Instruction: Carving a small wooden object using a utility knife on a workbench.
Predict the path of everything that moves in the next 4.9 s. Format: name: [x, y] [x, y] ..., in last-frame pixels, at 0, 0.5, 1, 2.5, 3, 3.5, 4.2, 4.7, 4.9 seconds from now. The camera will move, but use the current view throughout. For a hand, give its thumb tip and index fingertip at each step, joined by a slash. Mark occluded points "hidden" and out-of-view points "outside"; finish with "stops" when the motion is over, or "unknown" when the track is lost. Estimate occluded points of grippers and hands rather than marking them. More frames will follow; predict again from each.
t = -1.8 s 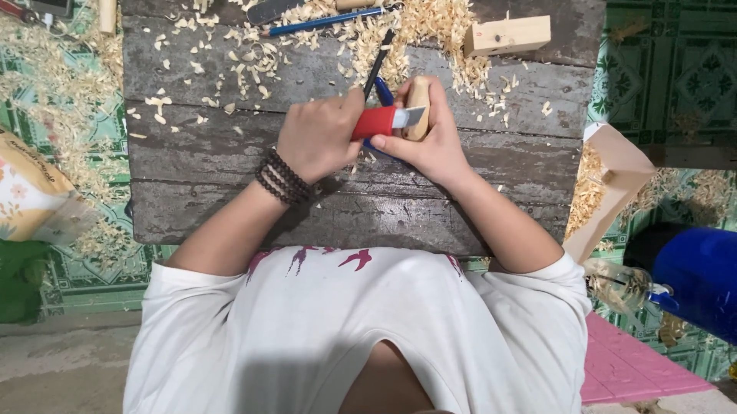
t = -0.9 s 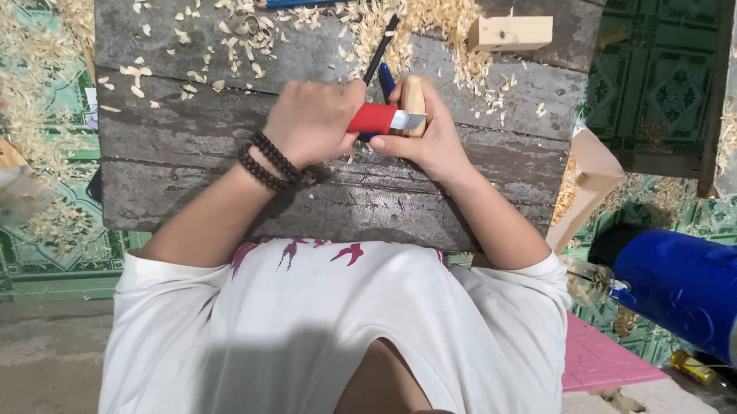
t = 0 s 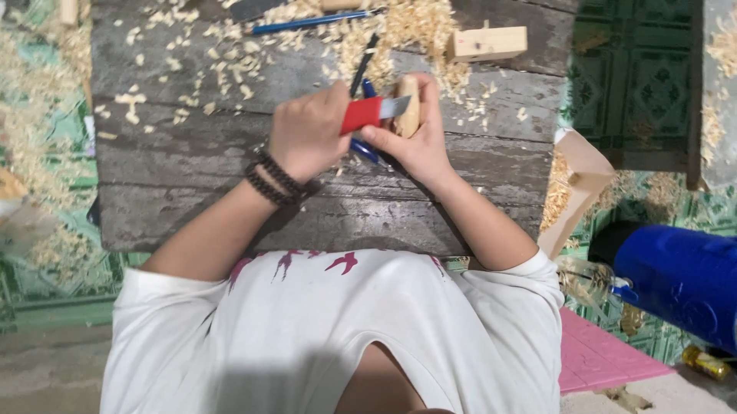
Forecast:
red utility knife: [365, 113] [360, 111] [363, 107] [364, 122] [354, 123] [341, 133] [342, 129] [347, 132] [361, 123]
small carved wooden piece: [407, 106] [403, 106] [396, 108] [399, 114] [390, 108] [379, 115] [377, 115] [386, 114] [404, 111]
left hand: [348, 106]/[336, 106] [339, 137]/[337, 106] [326, 115]/[330, 97] [342, 132]/[336, 118] [346, 126]/[344, 100] [362, 134]/[338, 115] [369, 144]/[333, 113] [347, 119]/[343, 106] [343, 106]/[343, 96]
right hand: [365, 132]/[402, 81] [359, 140]/[382, 76] [359, 125]/[380, 95] [353, 134]/[385, 91] [355, 136]/[384, 82] [353, 142]/[383, 92] [352, 141]/[385, 89] [362, 145]/[385, 92] [365, 135]/[397, 87]

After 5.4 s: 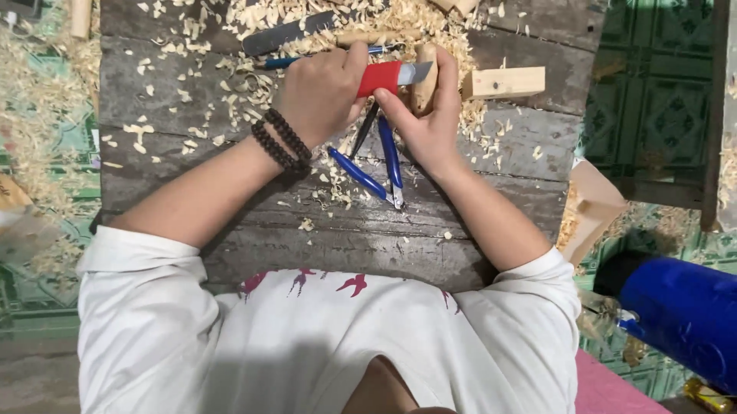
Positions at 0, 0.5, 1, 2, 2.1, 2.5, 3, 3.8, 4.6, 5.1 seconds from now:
red utility knife: [382, 77] [386, 72] [386, 69] [385, 67] [386, 64] [387, 61] [388, 59] [389, 48] [396, 62] [384, 73]
small carved wooden piece: [424, 80] [424, 62] [425, 59] [421, 58] [422, 56] [423, 56] [421, 56] [423, 57] [430, 56] [418, 64]
left hand: [361, 89]/[352, 53] [372, 80]/[360, 50] [371, 76]/[355, 57] [356, 74]/[347, 48] [359, 64]/[347, 44] [363, 69]/[350, 46] [363, 50]/[348, 48] [364, 55]/[349, 35] [389, 65]/[382, 37] [372, 60]/[353, 59]
right hand: [382, 92]/[421, 47] [376, 89]/[418, 22] [373, 88]/[410, 34] [369, 89]/[406, 34] [370, 85]/[407, 33] [372, 82]/[407, 33] [371, 79]/[399, 44] [375, 70]/[402, 50] [378, 84]/[415, 35] [364, 93]/[400, 53]

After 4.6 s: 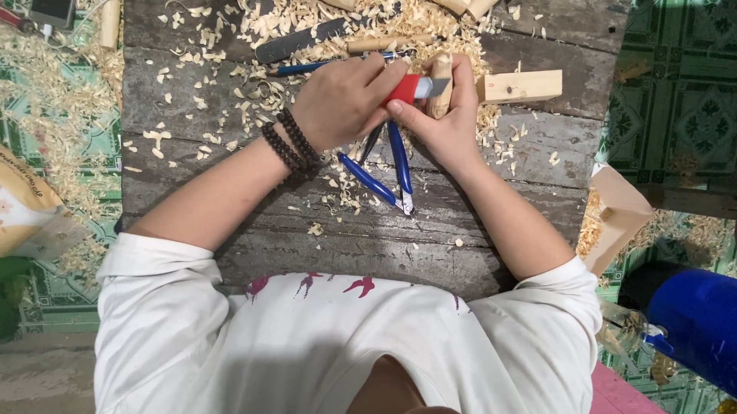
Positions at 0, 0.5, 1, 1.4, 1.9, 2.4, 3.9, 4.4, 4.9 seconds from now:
red utility knife: [407, 89] [394, 99] [392, 87] [392, 94] [394, 76] [394, 90] [394, 102] [395, 99] [394, 107]
small carved wooden piece: [440, 86] [428, 93] [427, 93] [423, 91] [422, 90] [425, 90] [424, 94] [419, 99] [427, 95]
left hand: [399, 92]/[398, 65] [383, 85]/[367, 82] [374, 88]/[367, 74] [375, 85]/[365, 80] [376, 79]/[370, 59] [373, 84]/[368, 72] [375, 97]/[369, 82] [371, 92]/[369, 77] [374, 100]/[371, 88]
right hand: [390, 106]/[429, 66] [376, 113]/[413, 81] [378, 101]/[413, 80] [374, 108]/[416, 65] [388, 91]/[405, 74] [379, 105]/[412, 78] [374, 117]/[416, 64] [377, 119]/[400, 73] [378, 123]/[413, 70]

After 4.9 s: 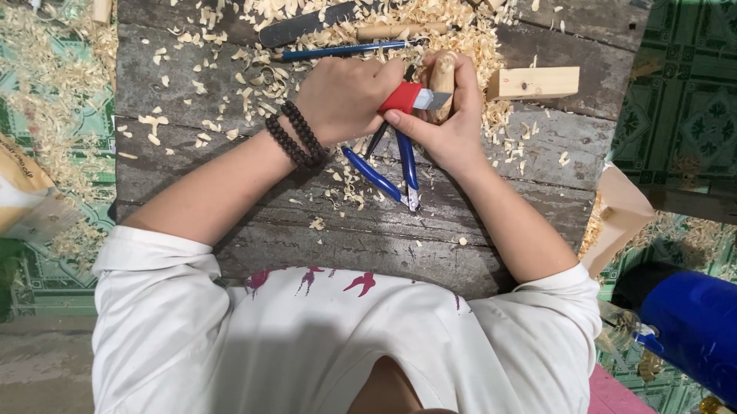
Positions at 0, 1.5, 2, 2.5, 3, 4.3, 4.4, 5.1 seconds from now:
red utility knife: [405, 98] [406, 90] [406, 81] [404, 88] [404, 84] [407, 91] [409, 72] [407, 87]
left hand: [384, 90]/[382, 76] [382, 75]/[378, 68] [385, 80]/[380, 60] [382, 85]/[376, 66] [387, 84]/[376, 65] [385, 75]/[379, 69] [390, 69]/[385, 46] [382, 76]/[379, 69]
right hand: [389, 115]/[428, 59] [388, 105]/[432, 65] [392, 98]/[430, 68] [388, 104]/[430, 53] [390, 102]/[433, 58] [389, 106]/[434, 54] [403, 86]/[423, 61] [386, 101]/[431, 56]

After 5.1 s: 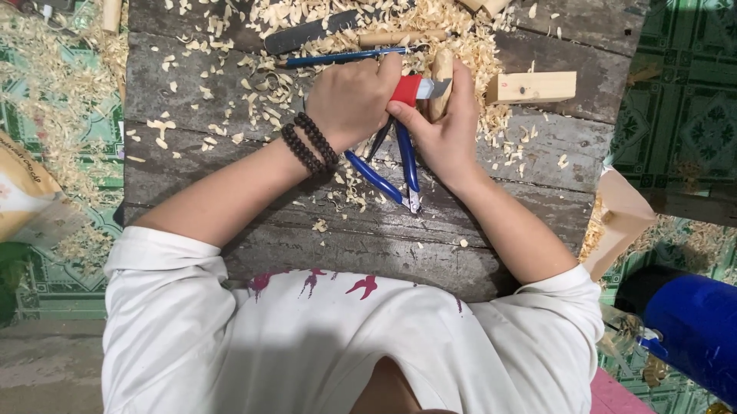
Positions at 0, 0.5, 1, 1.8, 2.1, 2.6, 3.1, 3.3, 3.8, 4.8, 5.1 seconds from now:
right hand: [388, 103]/[432, 60] [396, 103]/[435, 54] [397, 99]/[426, 79] [395, 104]/[431, 62] [396, 98]/[431, 67] [395, 109]/[432, 69] [394, 103]/[432, 77] [394, 100]/[432, 76] [391, 102]/[430, 69] [392, 99]/[432, 76] [391, 100]/[432, 68]

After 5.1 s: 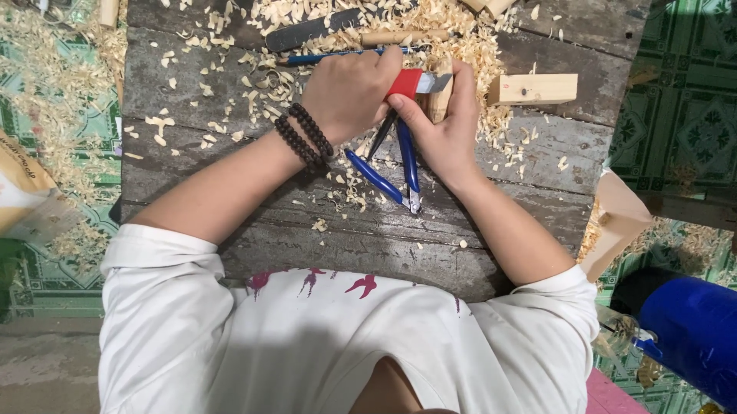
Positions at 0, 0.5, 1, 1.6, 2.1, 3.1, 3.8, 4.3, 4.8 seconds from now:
red utility knife: [408, 83] [410, 97] [410, 98] [410, 92] [408, 84] [414, 83] [426, 75] [407, 76] [406, 82]
left hand: [389, 84]/[382, 64] [391, 85]/[383, 75] [389, 84]/[386, 71] [391, 74]/[383, 72] [391, 70]/[381, 65] [409, 62]/[388, 58] [412, 92]/[394, 65] [412, 97]/[386, 62] [388, 107]/[390, 63]
right hand: [393, 97]/[434, 66] [393, 111]/[438, 47] [394, 111]/[438, 51] [393, 106]/[426, 84] [393, 99]/[427, 86] [401, 99]/[429, 91] [401, 96]/[433, 87] [395, 100]/[435, 77] [400, 100]/[436, 65]

